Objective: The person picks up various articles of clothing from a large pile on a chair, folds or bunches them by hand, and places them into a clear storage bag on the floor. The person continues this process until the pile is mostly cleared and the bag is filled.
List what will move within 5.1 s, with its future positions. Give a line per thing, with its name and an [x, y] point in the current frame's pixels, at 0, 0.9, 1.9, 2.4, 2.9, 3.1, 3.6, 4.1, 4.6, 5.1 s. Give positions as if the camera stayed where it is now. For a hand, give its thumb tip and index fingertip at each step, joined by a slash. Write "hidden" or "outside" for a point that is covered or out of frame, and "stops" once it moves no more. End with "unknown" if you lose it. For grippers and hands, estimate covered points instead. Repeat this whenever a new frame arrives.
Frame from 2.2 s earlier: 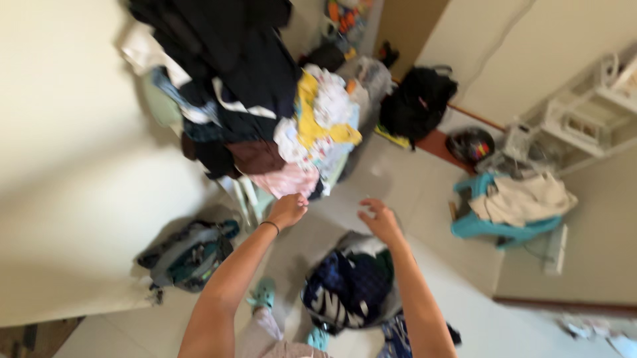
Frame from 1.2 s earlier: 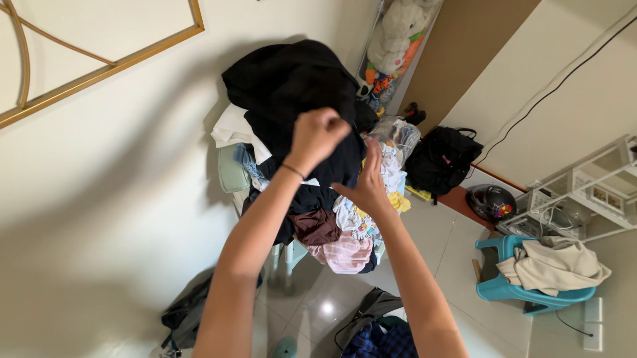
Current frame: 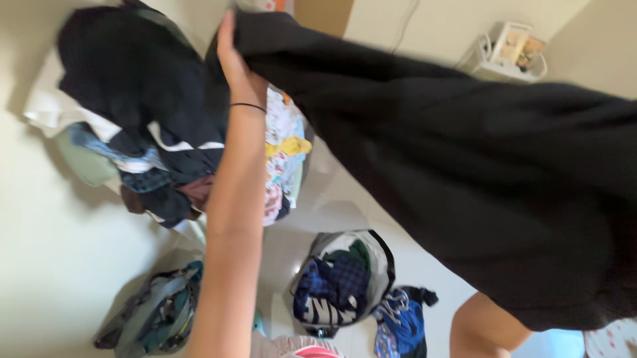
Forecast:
large black garment: [468, 159] [366, 262] [329, 250] [329, 250] [329, 250] [329, 250] [329, 250] [329, 250] hidden hidden
black garment with small white logo: [134, 80] [134, 80] [134, 80] [160, 75] [156, 66] [198, 84] [320, 44] [370, 201] [379, 235] [377, 264]
left hand: [226, 13]/[247, 11] [386, 237]/[383, 231] [255, 167]/[255, 157] [91, 83]/[75, 83] [116, 16]/[135, 29] [138, 22]/[160, 32] [215, 76]/[167, 28] [301, 134]/[298, 139] [377, 193]/[364, 207] [401, 235]/[387, 231]
right hand: [505, 138]/[493, 126] [386, 255]/[395, 246] [274, 169]/[276, 158] [173, 108]/[173, 98] [134, 84]/[147, 20] [198, 56]/[195, 20] outside [501, 141]/[494, 140] [435, 207]/[437, 197] [393, 237]/[393, 231]

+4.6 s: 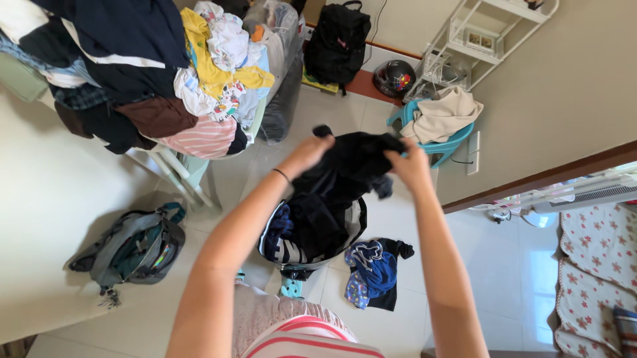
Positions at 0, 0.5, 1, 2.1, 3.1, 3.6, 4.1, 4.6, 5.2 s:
black garment with small white logo: [338, 184] [339, 215] [308, 217] [308, 217] [308, 217] [308, 217] hidden hidden hidden
navy knit sweater: [129, 30] [129, 30] [129, 30] outside [370, 59] [375, 140] [364, 177] [331, 201] [319, 206]
left hand: [333, 138]/[321, 153] [358, 185]/[348, 181] [268, 134]/[264, 130] outside outside [361, 69]/[400, 73] [357, 128]/[383, 133] [321, 220]/[328, 202] [313, 230]/[329, 213]
right hand: [388, 153]/[393, 143] [351, 186]/[354, 182] [296, 157]/[301, 150] [167, 57]/[193, 13] [363, 104]/[377, 95] [387, 168]/[393, 162] [374, 194]/[373, 190] [341, 204]/[359, 193] [328, 239]/[333, 214]

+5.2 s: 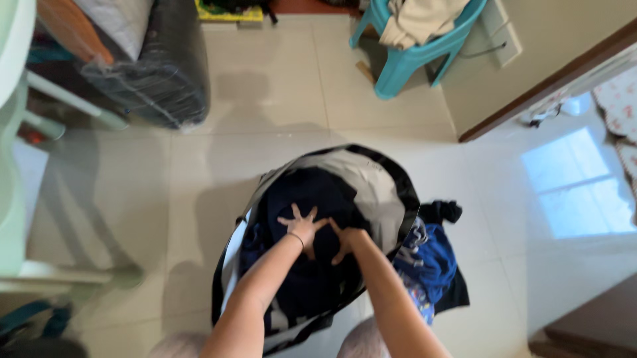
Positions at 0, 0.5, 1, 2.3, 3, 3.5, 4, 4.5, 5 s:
navy knit sweater: [304, 219] [311, 244] [297, 278] [292, 263] [244, 342] stops
clear storage bag with black trim: [317, 244] [317, 244] [324, 266] [322, 260] [313, 302] stops
left hand: [309, 263]/[327, 221] [309, 267]/[324, 223] [268, 220]/[252, 212] outside [227, 348]/[220, 322] outside unknown
right hand: [339, 264]/[332, 217] [330, 283]/[332, 265] [301, 275]/[286, 221] [306, 325]/[276, 275] [253, 286]/[248, 241] outside unknown

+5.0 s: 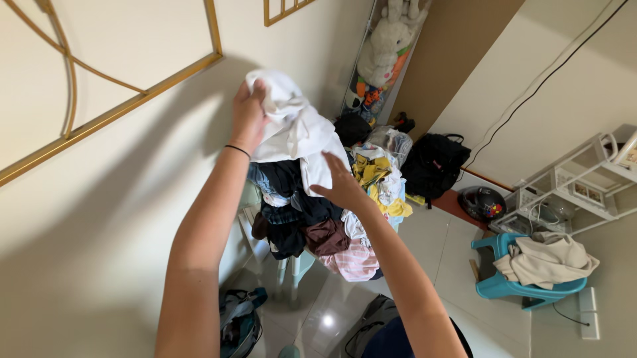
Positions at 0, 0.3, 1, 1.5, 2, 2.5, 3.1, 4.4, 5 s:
white garment: [294, 129] [341, 97] [460, 290] [477, 310] [452, 326] [407, 349] [402, 338] stops
cream drawstring shorts: hidden hidden [305, 131] [305, 131] [305, 131] [305, 131] [305, 131] [327, 91] [404, 217]
left hand: [259, 83]/[265, 79] [300, 50]/[318, 52] [414, 214]/[399, 211] outside/[537, 297] [505, 340]/[488, 302] [453, 343]/[443, 315] [374, 245]/[372, 243] [306, 58]/[314, 59] [499, 155]/[472, 141]
right hand: [310, 187]/[324, 151] [322, 165]/[347, 131] [529, 295]/[543, 267] [512, 316]/[545, 286] outside/[543, 344] outside [389, 263]/[386, 251] [332, 157]/[343, 127] [445, 227]/[448, 200]

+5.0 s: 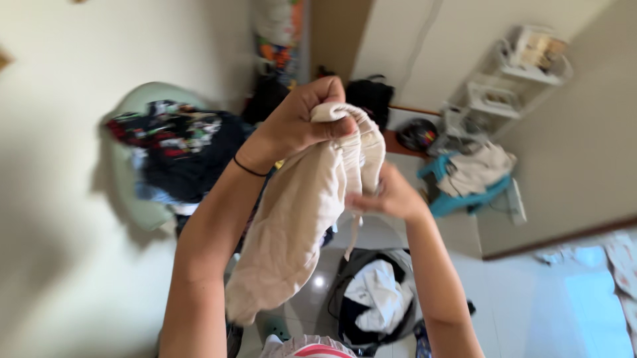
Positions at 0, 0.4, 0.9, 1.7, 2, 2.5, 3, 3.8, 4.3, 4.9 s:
cream drawstring shorts: [309, 204] [401, 219] [489, 291] [462, 314] stops
black cartoon-print shorts: [167, 127] [167, 127] [167, 127] [167, 127] [167, 127] [167, 127] [167, 127] [172, 119] [167, 60] [378, 164]
left hand: [353, 126]/[332, 117] [462, 182]/[442, 173] [525, 323]/[536, 313] [518, 324]/[525, 312] [490, 281]/[499, 267] [369, 200]/[367, 191] [220, 156]/[211, 138] [209, 139]/[205, 137] [125, 48]/[136, 54] [323, 137]/[336, 140]
right hand: [353, 197]/[351, 169] [462, 246]/[451, 232] [529, 303]/[527, 298] [529, 313]/[528, 312] [502, 265]/[498, 258] [379, 201]/[374, 190] [267, 170]/[263, 162] [258, 164]/[254, 159] [269, 165]/[267, 152] [399, 181]/[400, 174]

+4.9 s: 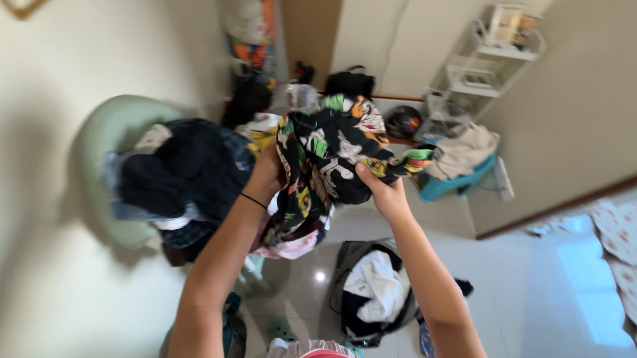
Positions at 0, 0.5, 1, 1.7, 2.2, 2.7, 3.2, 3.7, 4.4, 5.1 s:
black cartoon-print shorts: [333, 154] [512, 235] [499, 264] [584, 261] [605, 282] [573, 245] [550, 263] [467, 309] [415, 298] [437, 265]
left hand: [284, 132]/[298, 134] [466, 258]/[455, 215] [469, 214]/[475, 228] [540, 264]/[530, 219] [577, 267]/[565, 256] [557, 249]/[545, 236] [506, 255]/[501, 233] [435, 280]/[430, 258] [372, 259]/[371, 254] [435, 262]/[431, 255]
right hand: [362, 170]/[363, 163] [484, 209]/[479, 202] [521, 264]/[541, 227] [571, 263]/[552, 261] [620, 266]/[607, 271] [558, 266]/[564, 238] [521, 269]/[506, 231] [481, 295]/[467, 271] [440, 264]/[442, 271] [431, 270]/[427, 263]

